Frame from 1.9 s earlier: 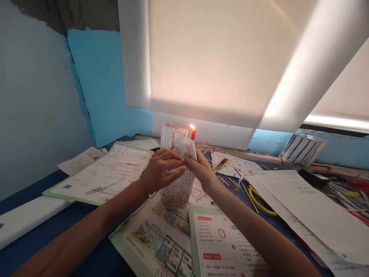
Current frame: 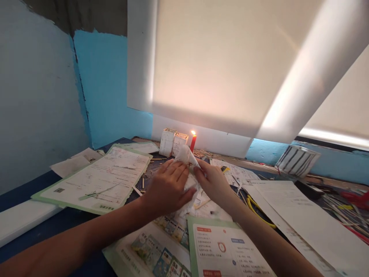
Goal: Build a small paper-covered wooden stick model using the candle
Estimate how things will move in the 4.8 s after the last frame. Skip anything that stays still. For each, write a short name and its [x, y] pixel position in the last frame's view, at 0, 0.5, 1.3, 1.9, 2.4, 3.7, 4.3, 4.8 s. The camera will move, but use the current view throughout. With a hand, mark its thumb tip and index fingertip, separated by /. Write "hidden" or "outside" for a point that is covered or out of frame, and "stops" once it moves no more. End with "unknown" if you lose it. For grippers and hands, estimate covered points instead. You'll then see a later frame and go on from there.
paper-covered stick box model: [182, 189] [180, 189] [182, 195] [183, 195] [184, 194] stops
left hand: [194, 187]/[191, 170] [198, 188]/[191, 175] [180, 199]/[189, 175] [171, 171]/[181, 164] [187, 167]/[176, 176] [193, 159]/[189, 167] [194, 173]/[194, 175] [193, 170]/[195, 163]
right hand: [196, 169]/[186, 162] [190, 173]/[180, 162] [202, 202]/[185, 186] [191, 166]/[184, 170] [196, 155]/[181, 160] [187, 173]/[192, 146] [195, 182]/[192, 154] [197, 169]/[193, 154]

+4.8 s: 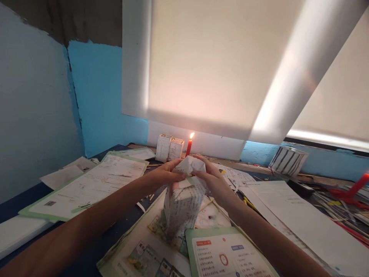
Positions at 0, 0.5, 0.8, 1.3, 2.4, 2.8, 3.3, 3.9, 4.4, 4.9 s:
paper-covered stick box model: [184, 200] [185, 201] [184, 201] [186, 202] [187, 205] [187, 207] [187, 207] [186, 207] [188, 208] [191, 209]
left hand: [190, 175]/[192, 167] [191, 178]/[190, 181] [189, 178]/[191, 182] [182, 179]/[189, 164] [182, 186]/[190, 179] [179, 192]/[193, 188] [183, 199]/[197, 181] [185, 179]/[190, 175] [189, 185]/[196, 187] [195, 199]/[202, 194]
right hand: [194, 173]/[189, 159] [195, 174]/[189, 168] [193, 178]/[185, 167] [194, 171]/[188, 167] [193, 180]/[193, 165] [196, 177]/[193, 164] [195, 177]/[190, 167] [196, 173]/[189, 172] [201, 179]/[195, 172] [204, 180]/[201, 164]

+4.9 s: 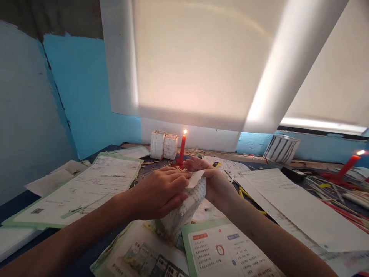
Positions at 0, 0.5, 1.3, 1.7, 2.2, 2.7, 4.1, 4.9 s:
paper-covered stick box model: [183, 205] [185, 205] [178, 188] [176, 189] [174, 192] [175, 198] [178, 192] [178, 190]
long thin pale stick: hidden hidden [231, 216] [231, 216] [231, 216] [231, 216] [227, 215] [225, 199]
left hand: [186, 196]/[193, 190] [193, 210]/[188, 196] [193, 201]/[183, 183] [190, 202]/[189, 189] [183, 189]/[189, 184] [171, 175]/[176, 172] [179, 167]/[177, 171] [180, 166]/[178, 171]
right hand: [196, 175]/[192, 159] [193, 164]/[191, 167] [178, 158]/[179, 146] [177, 155]/[175, 146] [167, 161]/[169, 154] [166, 166]/[166, 158] [214, 209]/[211, 211] [221, 201]/[213, 194]

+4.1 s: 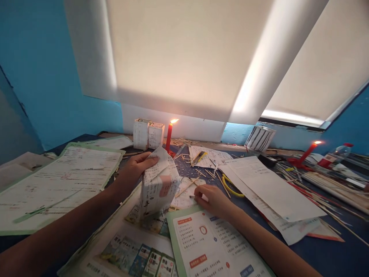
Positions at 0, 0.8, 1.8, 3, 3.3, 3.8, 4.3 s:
long thin pale stick: [209, 202] [208, 187] [221, 177] [213, 181] [210, 182] [216, 175] [229, 162]
left hand: [161, 158]/[159, 163] [162, 157]/[159, 162] [158, 157]/[156, 163] [156, 157]/[151, 166] stops
right hand: [197, 197]/[194, 199] [204, 188]/[197, 183] [215, 176]/[209, 176] [219, 181]/[218, 185] [213, 188]/[203, 183] [212, 176]/[202, 170] [226, 168]/[224, 152]

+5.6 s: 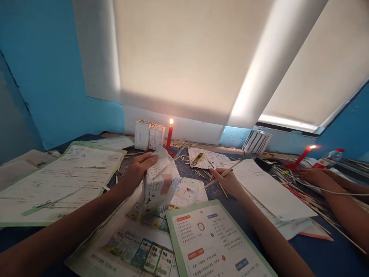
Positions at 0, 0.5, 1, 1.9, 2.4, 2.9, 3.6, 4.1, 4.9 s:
paper-covered stick box model: [160, 183] [161, 181] [160, 182] [155, 183] [147, 182] [139, 181] [142, 182] [142, 188] [139, 184]
long thin pale stick: [223, 174] [216, 178] [213, 177] [195, 130] [194, 164] [174, 162] [179, 162] [202, 143] [179, 118]
right hand: [209, 169]/[214, 181] [198, 176]/[204, 183] [200, 172]/[205, 184] [182, 126]/[189, 137] [182, 165]/[191, 172] [166, 157]/[175, 167] [173, 156]/[178, 163] [191, 140]/[199, 146] [172, 112]/[177, 120]

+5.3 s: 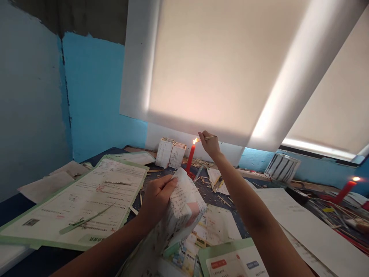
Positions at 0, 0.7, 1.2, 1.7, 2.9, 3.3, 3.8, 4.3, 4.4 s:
long thin pale stick: [207, 138] [207, 138] [206, 139] [205, 138] [204, 140] [204, 140] [221, 148] [229, 226] [227, 227]
left hand: [177, 179]/[171, 193] [178, 179]/[171, 192] [178, 179]/[170, 193] [177, 179]/[169, 193] [178, 179]/[170, 192] [178, 180]/[170, 193] [177, 179]/[170, 192] [174, 174]/[172, 185] [174, 174]/[171, 186]
right hand: [200, 133]/[203, 140] [201, 133]/[205, 140] [200, 133]/[204, 141] [200, 133]/[203, 141] [199, 134]/[201, 141] [199, 134]/[201, 141] [211, 139]/[212, 147] [219, 240]/[217, 229] [214, 241]/[215, 230]

